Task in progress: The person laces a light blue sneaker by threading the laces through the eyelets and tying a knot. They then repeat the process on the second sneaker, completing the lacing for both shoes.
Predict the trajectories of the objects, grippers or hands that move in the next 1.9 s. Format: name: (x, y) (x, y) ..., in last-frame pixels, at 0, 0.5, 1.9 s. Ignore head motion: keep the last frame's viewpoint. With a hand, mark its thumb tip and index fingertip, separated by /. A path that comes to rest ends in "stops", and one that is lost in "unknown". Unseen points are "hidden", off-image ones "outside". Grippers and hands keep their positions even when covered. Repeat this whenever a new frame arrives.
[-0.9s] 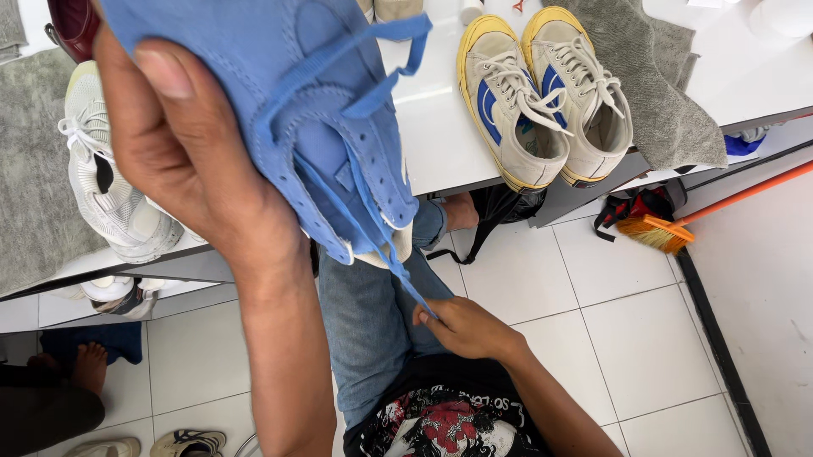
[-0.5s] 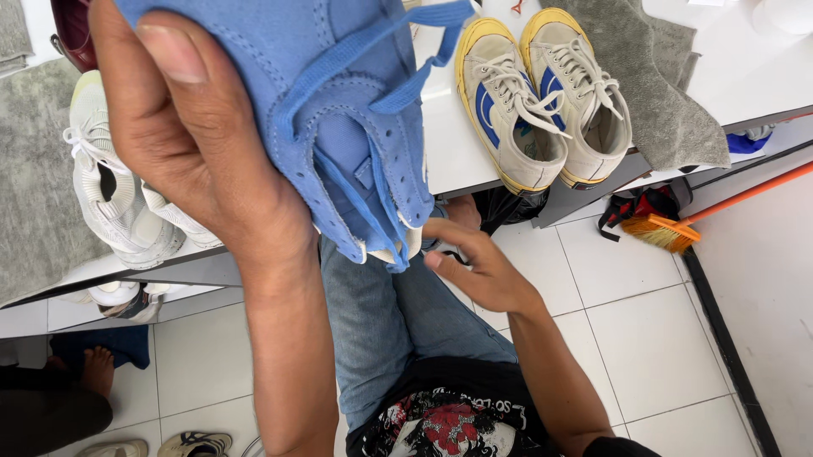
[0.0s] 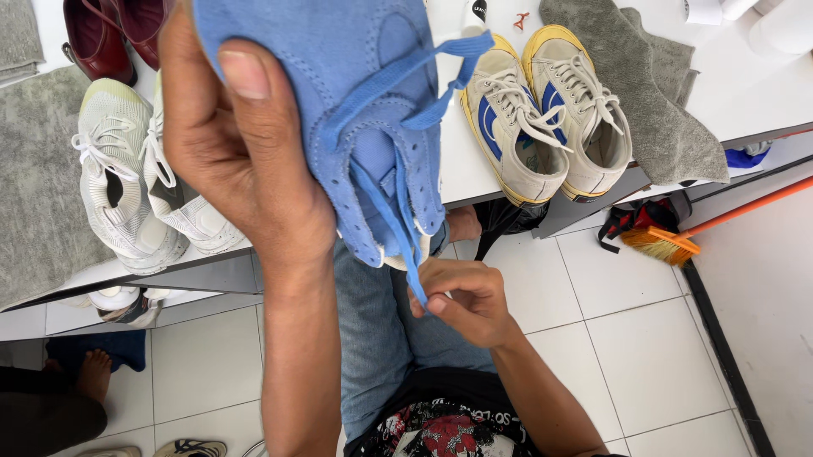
light blue sneaker: (349, 114) (409, 191) (287, 16)
blue shoelace: (387, 203) (442, 255) (386, 147)
left hand: (235, 71)/outside (352, 174)/(345, 106) outside
right hand: (427, 310)/(420, 316) (474, 318)/(464, 320) (427, 295)/(423, 307)

